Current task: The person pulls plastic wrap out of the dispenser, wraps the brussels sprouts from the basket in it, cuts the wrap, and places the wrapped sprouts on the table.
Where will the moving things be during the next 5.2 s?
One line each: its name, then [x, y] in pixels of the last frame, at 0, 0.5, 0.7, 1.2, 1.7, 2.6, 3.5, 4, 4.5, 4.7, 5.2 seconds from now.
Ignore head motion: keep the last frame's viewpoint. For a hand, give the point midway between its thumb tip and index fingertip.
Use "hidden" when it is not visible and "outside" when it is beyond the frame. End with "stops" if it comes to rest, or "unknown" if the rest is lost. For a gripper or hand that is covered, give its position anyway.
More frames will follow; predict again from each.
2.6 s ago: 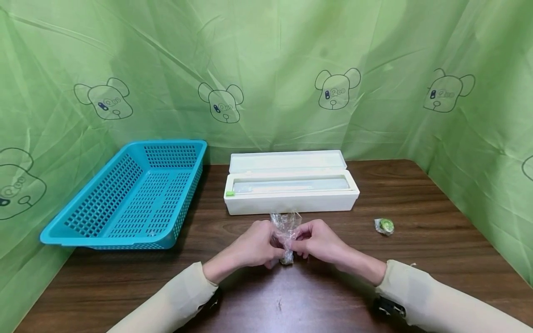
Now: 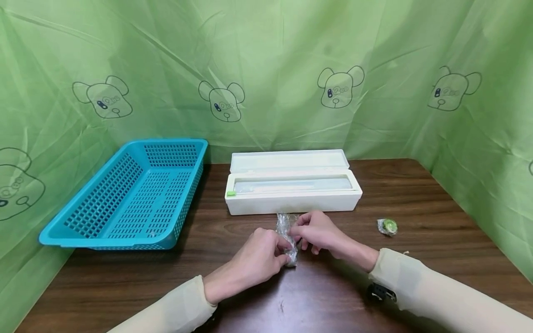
left hand: [291, 258] [293, 258] [291, 259] [292, 255] [290, 253] [285, 250] [290, 251] [286, 253] [289, 251] [289, 242] [294, 252]
right hand: [291, 237] [289, 241] [289, 240] [287, 230] [292, 231] [294, 259] [298, 271] [294, 262] [293, 252] stops

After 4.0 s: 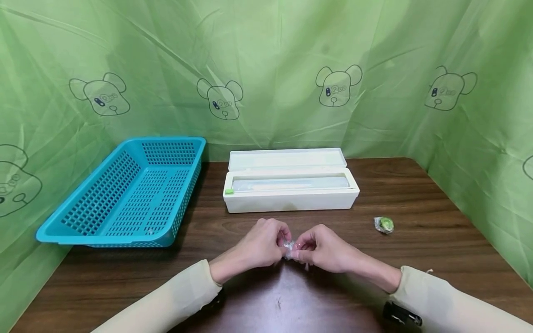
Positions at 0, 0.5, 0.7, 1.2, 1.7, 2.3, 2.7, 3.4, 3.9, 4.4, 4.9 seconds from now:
left hand: [283, 251] [287, 249] [286, 239] [292, 249] [287, 250] [288, 251] [290, 251] [286, 249] [287, 251] [286, 248] [284, 241]
right hand: [291, 260] [290, 250] stops

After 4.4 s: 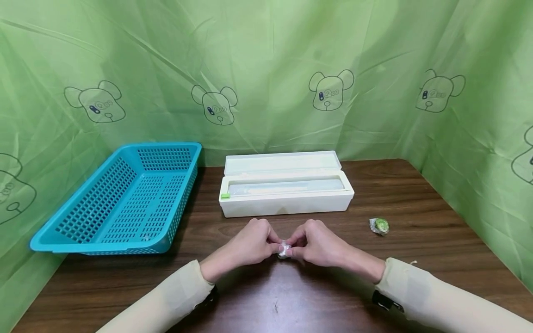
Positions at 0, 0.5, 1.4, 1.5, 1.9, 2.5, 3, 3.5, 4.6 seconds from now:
brussels sprout in clear plastic wrap: [285, 250] [284, 250] [285, 246] [285, 245] [285, 243] [286, 246] [284, 248] [283, 248] [329, 234]
right hand: [283, 256] [285, 253] [286, 246] [286, 245] [288, 241] [288, 247] [284, 252] [283, 254] [329, 237]

